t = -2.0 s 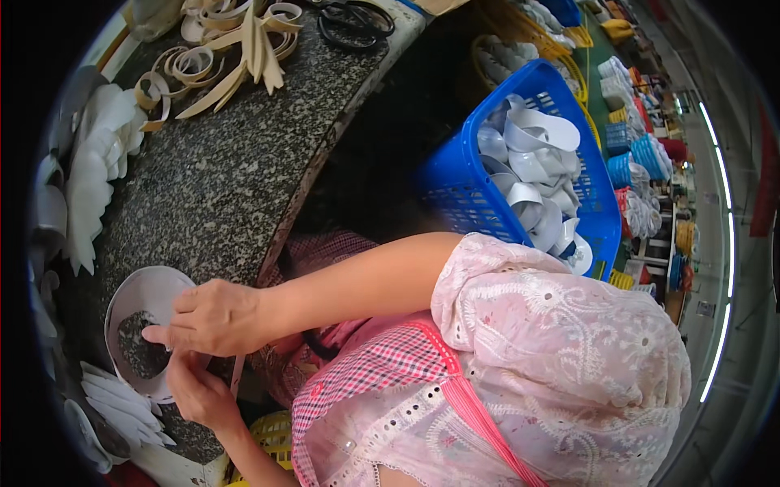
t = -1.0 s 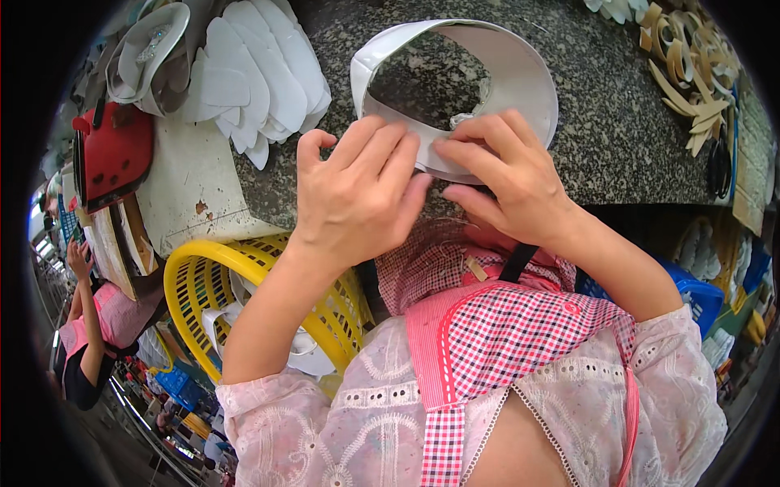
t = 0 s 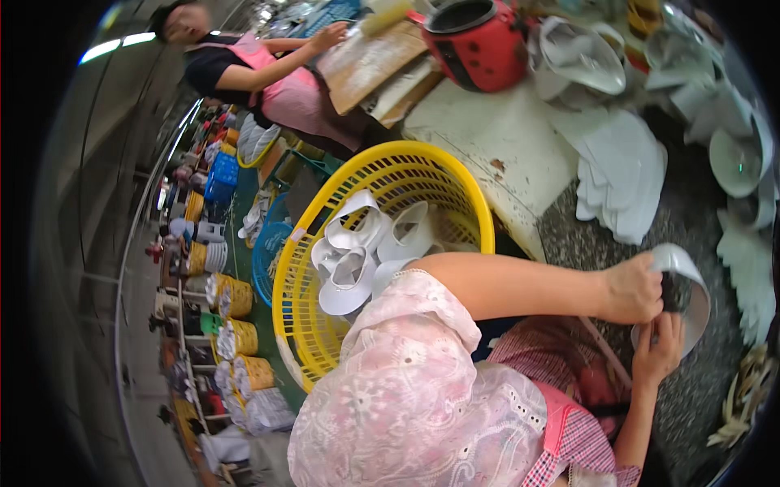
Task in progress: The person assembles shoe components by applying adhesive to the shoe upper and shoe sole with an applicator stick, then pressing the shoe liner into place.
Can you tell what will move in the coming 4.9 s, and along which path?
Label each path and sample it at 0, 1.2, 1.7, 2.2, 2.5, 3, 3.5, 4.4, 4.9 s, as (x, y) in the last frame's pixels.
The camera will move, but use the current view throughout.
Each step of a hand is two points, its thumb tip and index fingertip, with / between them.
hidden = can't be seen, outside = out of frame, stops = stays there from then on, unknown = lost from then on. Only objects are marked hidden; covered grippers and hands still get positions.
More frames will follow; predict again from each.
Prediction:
white shoe upper with rhinestone bow: (678, 296) (678, 283) (684, 284) (683, 284) (675, 277) (670, 285) (675, 302) (695, 307) (688, 363)
left hand: (644, 306)/(637, 303) (627, 293)/(644, 288) (649, 323)/(654, 309) (647, 304)/(653, 295) (640, 274)/(646, 269) (627, 295)/(638, 294) (605, 353)/(646, 324) (659, 309)/(676, 315) (691, 346)/(700, 329)
right hand: (648, 321)/(655, 323) (639, 323)/(644, 320) (630, 304)/(635, 303) (640, 291)/(649, 296) (646, 294)/(657, 296) (639, 308)/(643, 314) (622, 365)/(650, 332) (702, 362)/(723, 324) (741, 341)/(730, 335)

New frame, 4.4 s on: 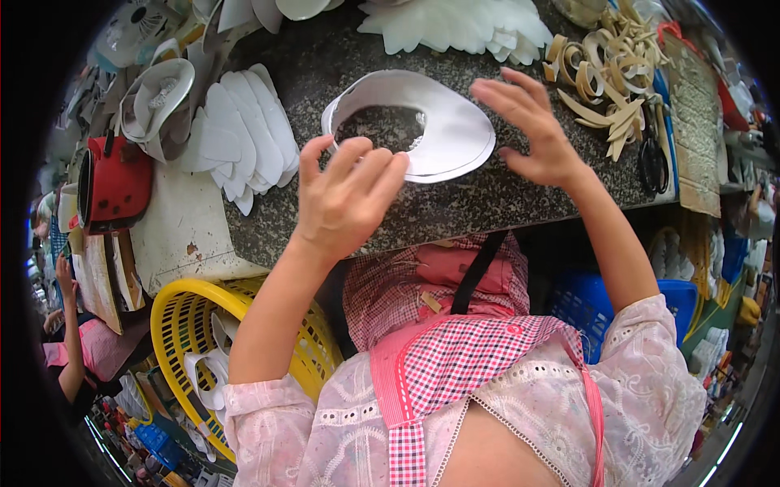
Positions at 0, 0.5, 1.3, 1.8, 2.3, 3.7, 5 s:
white shoe upper with rhinestone bow: (414, 125) (447, 188) (442, 189) (412, 157) (374, 156) (445, 84) (398, 118)
left hand: (381, 176)/(399, 159) (408, 186)/(414, 149) (406, 149)/(405, 155) (347, 139)/(346, 123) (309, 63)/(314, 80) outside/(365, 14) (373, 184)/(385, 167)
right hand: (507, 137)/(475, 92) (492, 83)/(474, 97) (480, 88)/(461, 104) (466, 135)/(446, 117) (485, 194)/(419, 169) (562, 134)/(498, 102) (420, 173)/(422, 163)

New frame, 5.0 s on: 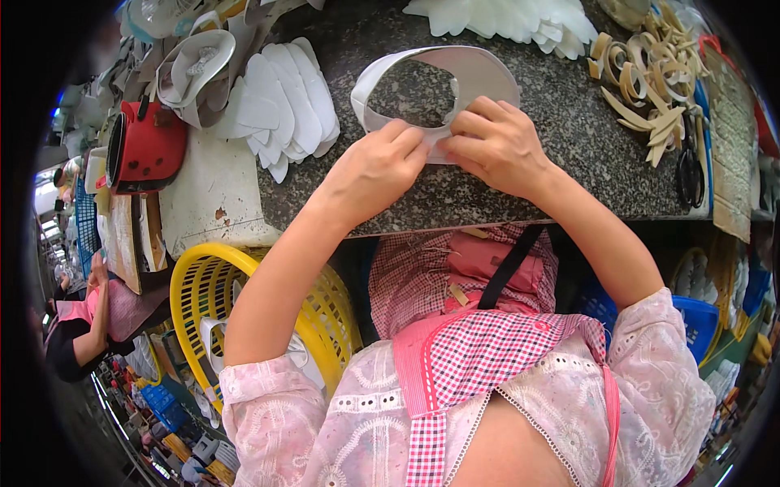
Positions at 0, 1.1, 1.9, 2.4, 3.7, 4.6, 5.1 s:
white shoe upper with rhinestone bow: (436, 97) (434, 97) (425, 100) (423, 94) (422, 109) (399, 60) (459, 137)
left hand: (407, 162)/(420, 146) (424, 132)/(424, 131) (397, 141)/(404, 128) (397, 142)/(397, 131) (388, 182)/(395, 158) (379, 111)/(387, 95) (405, 100)/(416, 108)
right hand: (455, 154)/(458, 144) (459, 201)/(449, 180) (455, 202)/(439, 180) (450, 200)/(442, 183) (454, 179)/(414, 145) (453, 116)/(432, 82) (446, 68)/(470, 83)

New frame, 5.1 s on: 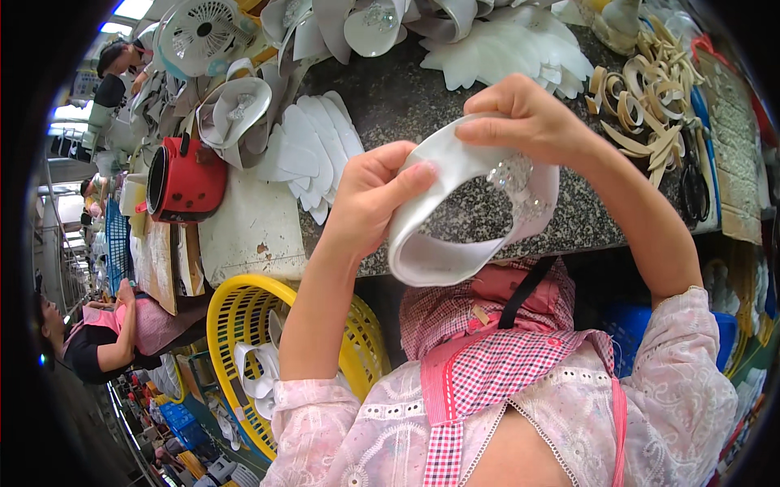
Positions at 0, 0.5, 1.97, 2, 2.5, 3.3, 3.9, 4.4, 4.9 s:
white shoe upper with rhinestone bow: (473, 195) (472, 212) (413, 131) (416, 130) (600, 162) hidden hidden hidden hidden
left hand: (429, 168)/(438, 171) (424, 214)/(436, 185) (326, 180)/(369, 147) (319, 181)/(372, 148) (464, 102)/(489, 101) (515, 131)/(532, 127) (473, 126)/(488, 116) (313, 97)/(304, 77) (219, 101)/(205, 91)
right hand: (460, 136)/(481, 146) (482, 186)/(479, 176) (529, 114)/(452, 127) (528, 115)/(463, 122) (636, 160)/(605, 146) (708, 473)/(698, 481) (736, 265)/(741, 257) (428, 42)/(409, 0) (346, 46)/(321, 27)

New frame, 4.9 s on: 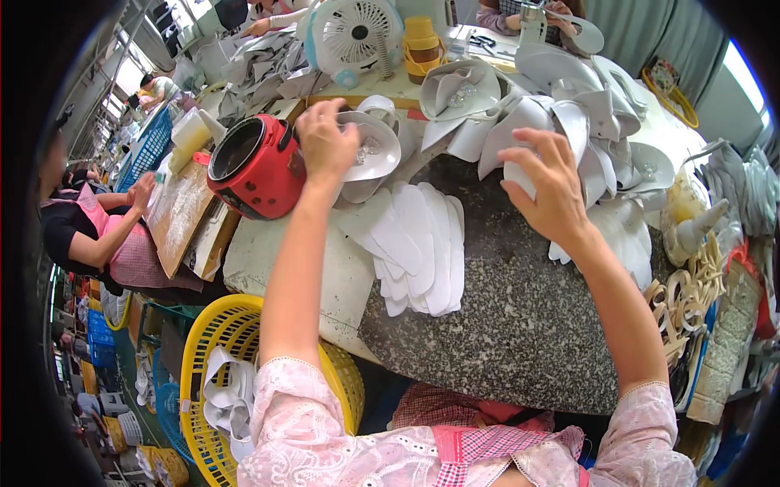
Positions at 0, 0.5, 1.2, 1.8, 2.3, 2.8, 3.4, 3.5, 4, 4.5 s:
bunch of nested white shoe uppers: (363, 152) (355, 153) (383, 190) (389, 188) (432, 159) (394, 169) (391, 184) stops
white shoe upper with pale lining: hidden hidden hidden (474, 111) (500, 152) (627, 203) (684, 252) (684, 257) (652, 364) (550, 332)
white shoe upper with pale lining: hidden hidden hidden hidden (462, 256) (584, 305) (586, 282) (589, 298) (501, 233) (464, 183)
left hand: (350, 123)/(343, 102) (433, 141)/(424, 82) (347, 145)/(361, 109) (286, 188)/(300, 165) (442, 100)/(414, 75) (378, 114)/(372, 112) (524, 276)/(598, 236) (523, 295)/(602, 256) (443, 179)/(489, 138) (527, 319)/(556, 321)
right hand: (513, 181)/(509, 152) (466, 204)/(462, 192) (426, 118)/(418, 95) (537, 75)/(521, 61) (503, 101)/(490, 87) (699, 210)/(694, 181) (746, 294)/(750, 278) (745, 297)/(752, 280) (711, 358)/(702, 335) (561, 241)/(559, 251)

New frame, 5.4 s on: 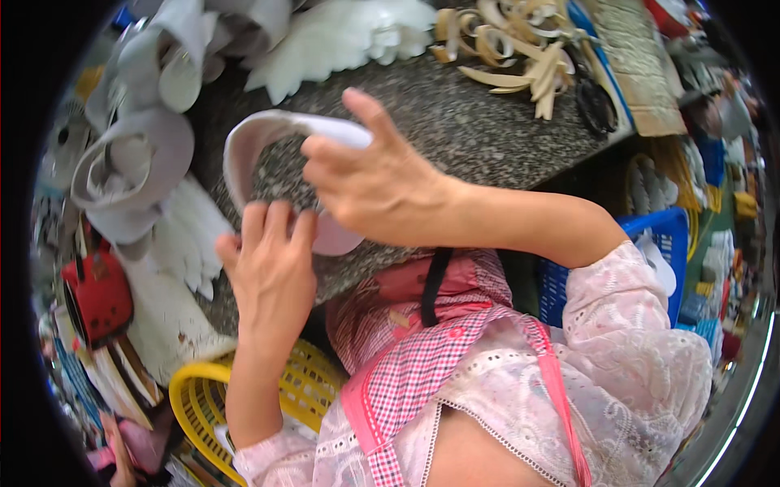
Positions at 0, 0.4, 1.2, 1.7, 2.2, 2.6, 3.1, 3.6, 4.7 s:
coiled tan adhesive strip: (448, 34) (448, 34) (378, 77) (381, 79) (407, 114) (419, 136) stops
small piece of tan adhesive strip: hidden hidden hidden hidden (345, 157) (338, 160) (338, 172) (333, 214) (332, 260)
left hand: (299, 243)/(307, 228) (293, 222)/(294, 196) (381, 110)/(382, 99) (374, 118)/(388, 106) (346, 168)/(340, 147) (333, 184)/(328, 153) (322, 195)/(317, 170) (319, 223)/(323, 217) (322, 268)/(327, 262)
right hand: (347, 196)/(344, 189) (376, 150)/(366, 137) (402, 105)/(402, 94) (402, 98)/(417, 107) (395, 150)/(410, 137) (354, 174)/(361, 167) (355, 184)/(362, 175) (352, 228)/(355, 218) (352, 279)/(366, 276)

